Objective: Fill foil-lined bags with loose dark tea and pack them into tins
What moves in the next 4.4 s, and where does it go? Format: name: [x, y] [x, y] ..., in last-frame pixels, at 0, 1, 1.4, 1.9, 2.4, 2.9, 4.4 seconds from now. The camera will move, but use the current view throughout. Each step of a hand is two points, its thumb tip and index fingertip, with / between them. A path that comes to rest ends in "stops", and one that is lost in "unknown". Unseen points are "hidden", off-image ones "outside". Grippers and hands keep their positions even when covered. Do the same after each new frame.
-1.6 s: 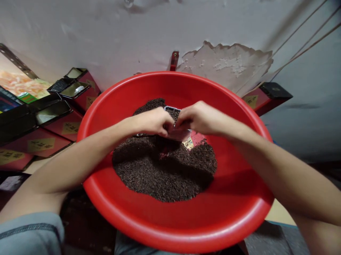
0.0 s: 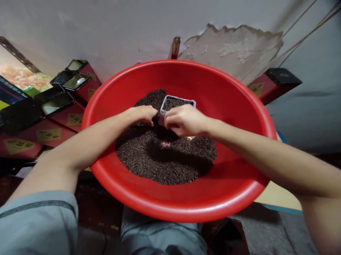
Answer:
left hand: [151, 127]/[156, 118] [151, 123]/[149, 116] [149, 123]/[150, 118] [160, 118]/[167, 115] unknown
right hand: [170, 126]/[166, 130] [155, 146]/[150, 145] [180, 104]/[175, 102] [182, 99]/[179, 100] [182, 103]/[178, 105] [182, 99]/[177, 97] [193, 98]/[189, 90]

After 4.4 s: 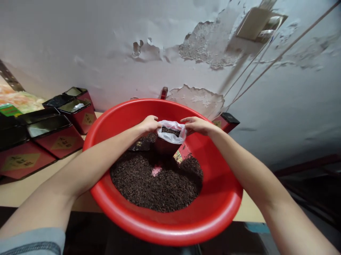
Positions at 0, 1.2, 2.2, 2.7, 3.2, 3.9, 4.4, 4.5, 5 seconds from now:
red tea tin: [168, 142] [168, 142] [168, 142] [168, 142] [168, 142] [169, 146] [173, 148] stops
translucent liner bag: [172, 132] [175, 127] [176, 125] [177, 129] [174, 134] [171, 125] [172, 131] [173, 133] [176, 134]
left hand: [162, 128]/[163, 120] [155, 120]/[162, 118] [147, 108]/[151, 103] [166, 132]/[165, 132] [170, 134]/[178, 134] [171, 135]/[166, 124] [172, 147]/[166, 133] [171, 147]/[166, 132] [164, 144]/[168, 130]
right hand: [183, 129]/[178, 123] [186, 128]/[200, 123] [209, 121]/[211, 109] [174, 140]/[167, 134] [163, 139]/[162, 136] [175, 125]/[178, 125] [179, 130]/[181, 128] [179, 131]/[181, 128] [180, 135]/[181, 135]

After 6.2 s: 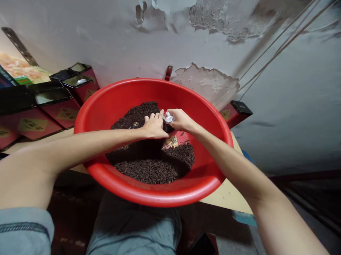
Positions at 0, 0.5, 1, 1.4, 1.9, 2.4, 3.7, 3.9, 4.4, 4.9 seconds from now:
black tin lid: [134, 126] [134, 126] [134, 126] [134, 126] [134, 126] [139, 127] hidden [141, 79] [143, 74] [166, 91]
left hand: [169, 136]/[163, 110] [154, 125]/[169, 116] [162, 127]/[172, 124] [164, 137]/[164, 131] [162, 121]/[165, 122] [133, 135]/[139, 124] unknown
right hand: [170, 123]/[166, 122] [171, 122]/[167, 124] [180, 130]/[174, 135] [173, 127]/[170, 124] [171, 128]/[169, 125] [172, 129]/[169, 127] [173, 128]/[165, 121] stops

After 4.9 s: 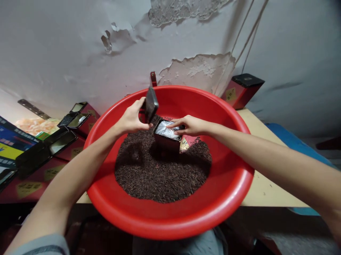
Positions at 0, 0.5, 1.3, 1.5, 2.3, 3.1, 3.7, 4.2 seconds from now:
red tea tin: [168, 138] [168, 138] [168, 138] [168, 138] [168, 138] [164, 142] outside [276, 112]
black tin lid: [151, 104] [168, 126] [171, 128] [170, 127] [169, 127] [162, 128] outside [289, 96]
left hand: [154, 126]/[152, 102] [156, 136]/[170, 118] [157, 139]/[173, 120] [158, 139]/[175, 123] [160, 130]/[163, 118] [159, 128]/[157, 116] [156, 140]/[155, 125] unknown
right hand: [174, 134]/[165, 128] [176, 135]/[176, 129] [173, 129]/[178, 132] [174, 136]/[175, 125] [173, 141]/[178, 132] [164, 141]/[163, 118] outside [279, 105]/[309, 93]

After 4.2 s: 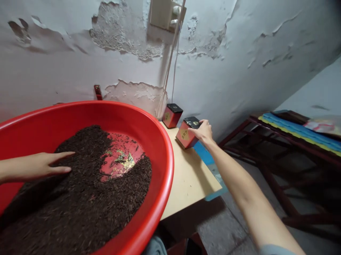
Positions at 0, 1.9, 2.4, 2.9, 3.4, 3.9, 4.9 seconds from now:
red tea tin: [188, 132] [179, 125] stops
black tin lid: [193, 123] [185, 119] stops
red tea tin: hidden outside [4, 105] [81, 114] [120, 133] [119, 137] [91, 159]
right hand: [189, 128]/[199, 122] outside [56, 109]/[71, 110] [112, 124]/[109, 119] [117, 140]/[110, 140] [121, 141]/[124, 140] [103, 140]/[101, 143]

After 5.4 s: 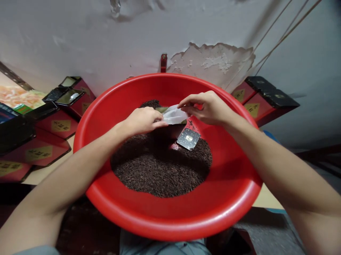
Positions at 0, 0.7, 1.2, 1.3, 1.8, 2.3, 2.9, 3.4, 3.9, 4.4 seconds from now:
translucent liner bag: [175, 115] [178, 111] [172, 105] [169, 106] [172, 113] [170, 116] [168, 119] stops
left hand: [166, 124]/[162, 125] [178, 119]/[175, 123] [151, 107]/[156, 107] [151, 102]/[156, 98] [154, 122]/[160, 109] [156, 123]/[162, 111] [159, 128]/[161, 120] unknown
right hand: [181, 108]/[176, 110] [191, 111]/[185, 113] [192, 98]/[185, 97] [191, 100]/[183, 107] [191, 122]/[179, 109] [181, 127]/[174, 115] [177, 129]/[172, 120] [175, 135]/[172, 130] unknown

